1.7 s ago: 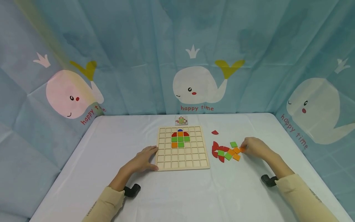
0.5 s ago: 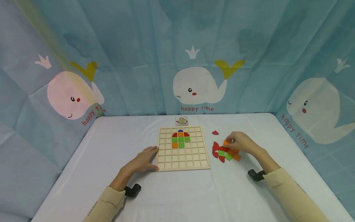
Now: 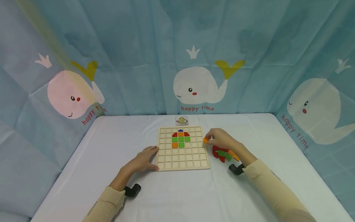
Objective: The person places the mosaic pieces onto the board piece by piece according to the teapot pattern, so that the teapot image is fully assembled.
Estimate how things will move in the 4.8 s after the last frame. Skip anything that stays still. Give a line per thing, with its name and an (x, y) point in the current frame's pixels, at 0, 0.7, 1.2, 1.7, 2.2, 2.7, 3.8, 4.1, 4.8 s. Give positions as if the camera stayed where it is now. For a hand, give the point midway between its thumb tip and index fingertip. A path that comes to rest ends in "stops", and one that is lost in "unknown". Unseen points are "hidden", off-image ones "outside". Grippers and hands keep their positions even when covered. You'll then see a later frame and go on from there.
orange square tile: (206, 141) (190, 143) (187, 145) stops
green square tile: (233, 144) (233, 144) (233, 144) (233, 144) hidden hidden (232, 144) (228, 141) (206, 141)
right hand: (203, 143) (186, 144) (183, 146) (188, 144) (209, 142) (227, 145) (228, 145) (225, 143) (202, 143)

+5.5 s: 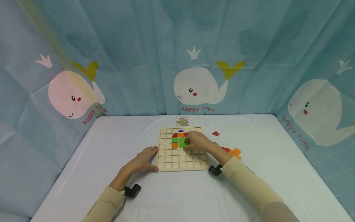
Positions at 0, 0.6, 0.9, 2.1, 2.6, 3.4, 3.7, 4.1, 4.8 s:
green square tile: (185, 145) (175, 149) stops
right hand: (181, 147) (171, 152) (170, 153) (170, 154) (190, 148) (229, 151) (234, 154) stops

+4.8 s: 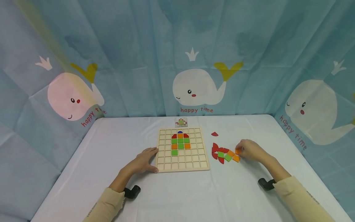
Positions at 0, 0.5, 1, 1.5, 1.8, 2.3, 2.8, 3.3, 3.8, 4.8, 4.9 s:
orange square tile: (238, 151) (224, 148) (202, 147) (187, 150) (182, 151) stops
right hand: (235, 154) (220, 150) (198, 149) (182, 152) (178, 153) (176, 153) (177, 154) (195, 150) (218, 152) (227, 155) (227, 156)

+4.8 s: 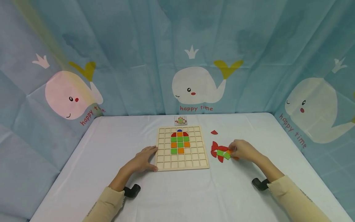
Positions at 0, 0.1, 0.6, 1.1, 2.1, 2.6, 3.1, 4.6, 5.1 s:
green square tile: (227, 156) (227, 156) (227, 156) (227, 155) (218, 150) (204, 147) (193, 147) (188, 150) (188, 150)
right hand: (227, 154) (227, 154) (224, 159) (224, 159) (215, 153) (200, 149) (189, 148) (191, 147) (214, 149)

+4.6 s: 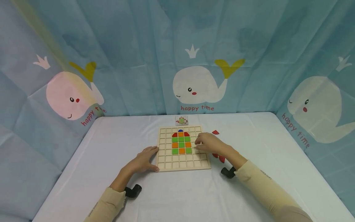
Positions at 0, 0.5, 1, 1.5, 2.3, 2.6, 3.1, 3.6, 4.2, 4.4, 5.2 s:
orange square tile: hidden (239, 159) (239, 159) (238, 157) (238, 157) (237, 157) (221, 153) (200, 153) (180, 155) (176, 157) (175, 158)
right hand: (192, 148) (216, 149) (232, 156) (236, 160) (236, 160) (234, 159) (217, 156) (195, 156) (175, 158) (171, 159) (172, 160)

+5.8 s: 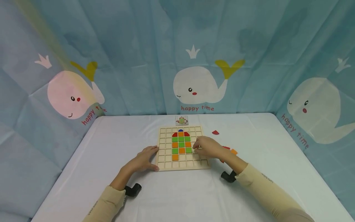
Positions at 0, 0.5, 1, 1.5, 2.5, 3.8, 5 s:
green square tile: (222, 153) (223, 153) (223, 153) (225, 154) (226, 154) (197, 148) (182, 155)
right hand: (191, 152) (211, 152) (220, 157) (223, 156) (222, 158) (192, 152) (177, 159)

